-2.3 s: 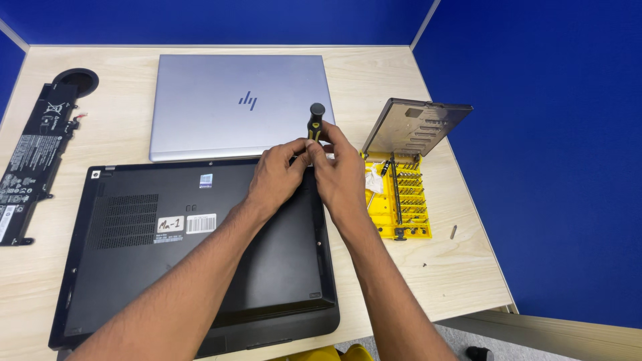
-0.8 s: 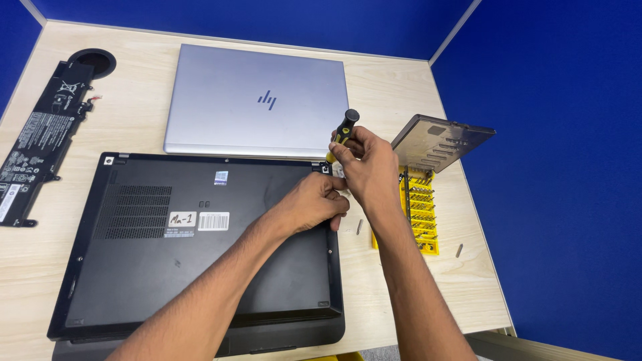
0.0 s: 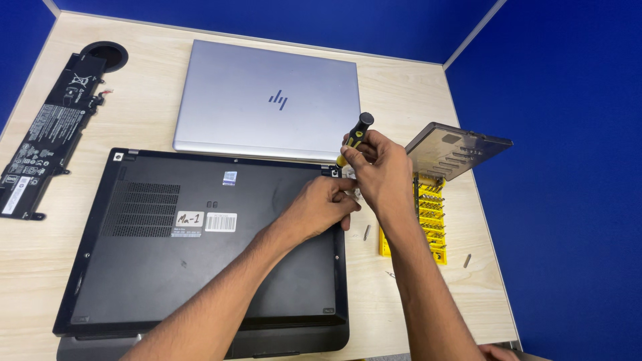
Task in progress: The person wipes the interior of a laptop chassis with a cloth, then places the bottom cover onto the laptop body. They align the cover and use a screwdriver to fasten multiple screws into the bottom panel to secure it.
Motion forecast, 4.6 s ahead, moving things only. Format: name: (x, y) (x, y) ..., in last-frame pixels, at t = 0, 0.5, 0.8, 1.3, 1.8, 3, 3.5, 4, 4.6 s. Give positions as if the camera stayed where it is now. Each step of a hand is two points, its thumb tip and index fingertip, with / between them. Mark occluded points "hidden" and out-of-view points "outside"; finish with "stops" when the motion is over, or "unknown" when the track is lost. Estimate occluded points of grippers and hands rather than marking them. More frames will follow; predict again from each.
left hand: (355, 204)/(362, 196) (341, 169)/(334, 141) (344, 165)/(341, 147) (345, 159)/(340, 146) (345, 163)/(339, 147) (346, 168)/(338, 149) (339, 163)/(341, 150) (344, 161)/(344, 149) (341, 169)/(344, 149)
right hand: (345, 149)/(347, 142) (348, 150)/(351, 142) (347, 151)/(351, 144) (349, 135)/(354, 105) (346, 134)/(353, 129) (344, 131)/(356, 131) (349, 131)/(360, 124) (346, 129)/(361, 131) (341, 129)/(355, 128)

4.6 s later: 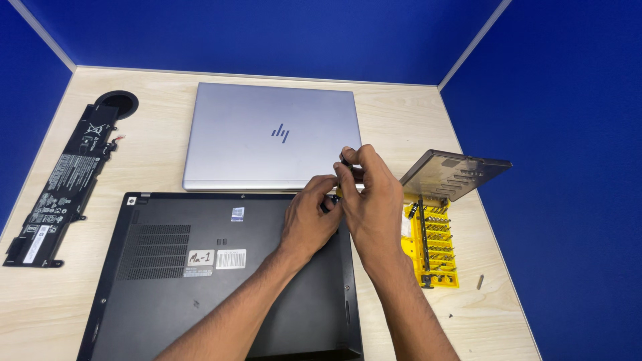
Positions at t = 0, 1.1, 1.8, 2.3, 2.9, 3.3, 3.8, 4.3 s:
right hand: (338, 164)/(351, 162) (338, 166)/(345, 160) (344, 170)/(354, 168) stops

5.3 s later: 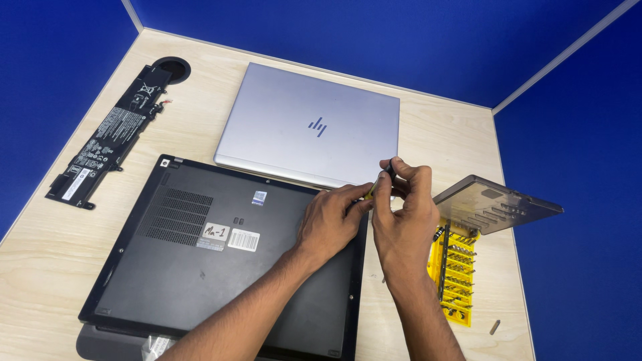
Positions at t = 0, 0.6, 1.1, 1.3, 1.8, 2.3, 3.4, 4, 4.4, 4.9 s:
left hand: (370, 203)/(372, 187) (373, 205)/(369, 192) (369, 205)/(369, 190) (368, 199)/(373, 186) (372, 198)/(374, 188) (362, 203)/(377, 181) (371, 208)/(374, 181) (368, 204)/(369, 189) (373, 211)/(371, 190) (359, 189)/(372, 175)
right hand: (382, 177)/(393, 171) (379, 174)/(391, 175) (376, 175)/(393, 176) (379, 173)/(396, 167) (389, 184)/(399, 174) (402, 177)/(407, 181) (382, 171)/(399, 176) (375, 168)/(395, 174) (380, 169)/(403, 179) (394, 165)/(409, 180)

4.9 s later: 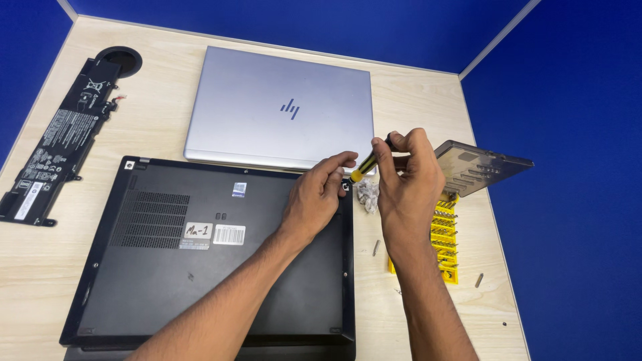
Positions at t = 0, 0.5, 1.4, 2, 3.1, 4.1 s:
left hand: (343, 169)/(355, 154) (365, 190)/(358, 169) (338, 172)/(352, 150) (359, 190)/(355, 172) (352, 183)/(355, 167) (350, 182)/(355, 167)
right hand: (376, 141)/(392, 154) (371, 144)/(391, 154) (377, 145)/(395, 156) (363, 148)/(387, 157) (360, 150)/(384, 150) (360, 147)/(379, 146)

